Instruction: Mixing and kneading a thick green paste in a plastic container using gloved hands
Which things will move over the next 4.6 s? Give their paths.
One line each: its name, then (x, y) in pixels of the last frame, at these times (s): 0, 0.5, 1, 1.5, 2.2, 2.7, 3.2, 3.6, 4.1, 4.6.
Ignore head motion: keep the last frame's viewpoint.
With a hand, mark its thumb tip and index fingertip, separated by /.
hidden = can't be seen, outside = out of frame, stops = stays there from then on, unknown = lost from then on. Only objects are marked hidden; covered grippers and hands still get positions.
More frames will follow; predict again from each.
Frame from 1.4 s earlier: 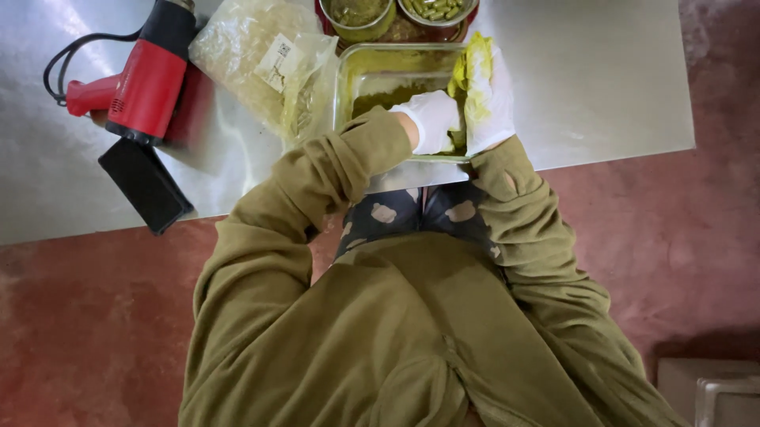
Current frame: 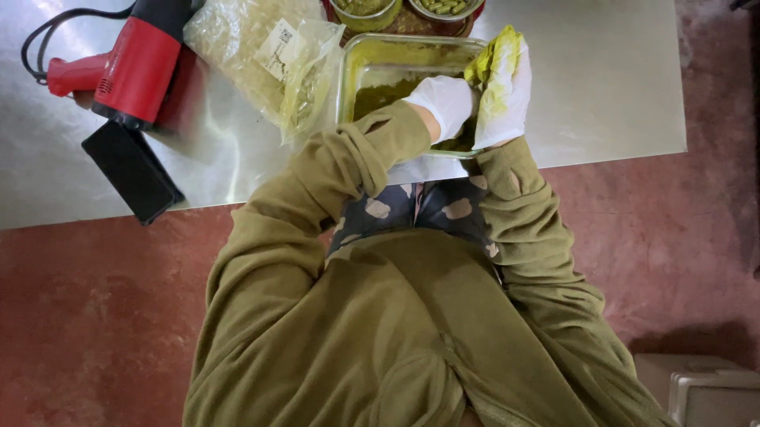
left hand: (452, 115)/(457, 115) (444, 111)/(441, 101) (447, 125)/(450, 111) (431, 87)/(447, 82) (446, 91)/(461, 85) (450, 123)/(447, 126) (452, 128)/(449, 123) (446, 127)/(449, 133) (454, 130)/(459, 133) (428, 75)/(427, 58)
right hand: (512, 39)/(495, 52) (517, 31)/(499, 57) (515, 30)/(500, 56) (517, 31)/(499, 56) (520, 38)/(506, 26) (519, 40)/(514, 26) (518, 39)/(513, 30) (501, 36)/(488, 46) (502, 37)/(489, 58) (464, 60)/(455, 75)

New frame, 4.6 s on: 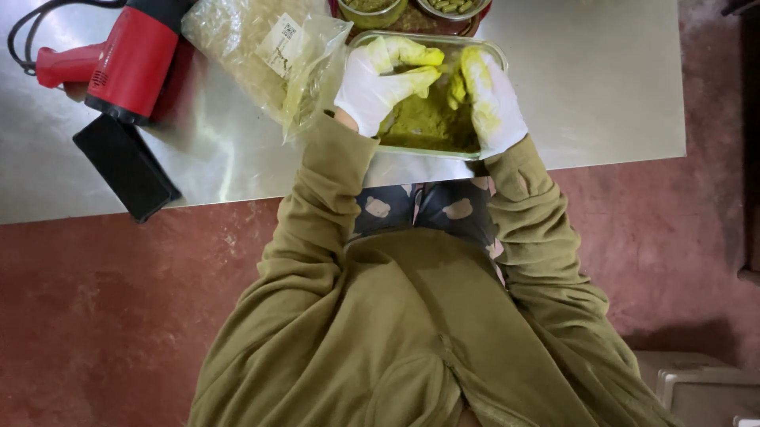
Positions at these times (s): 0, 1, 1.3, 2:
left hand: (434, 75)/(434, 57) (442, 82)/(441, 72) (437, 84)/(434, 75) (434, 76)/(429, 63)
right hand: (470, 61)/(460, 75) (458, 64)/(444, 72) (450, 65)/(438, 89) (449, 66)/(436, 69)

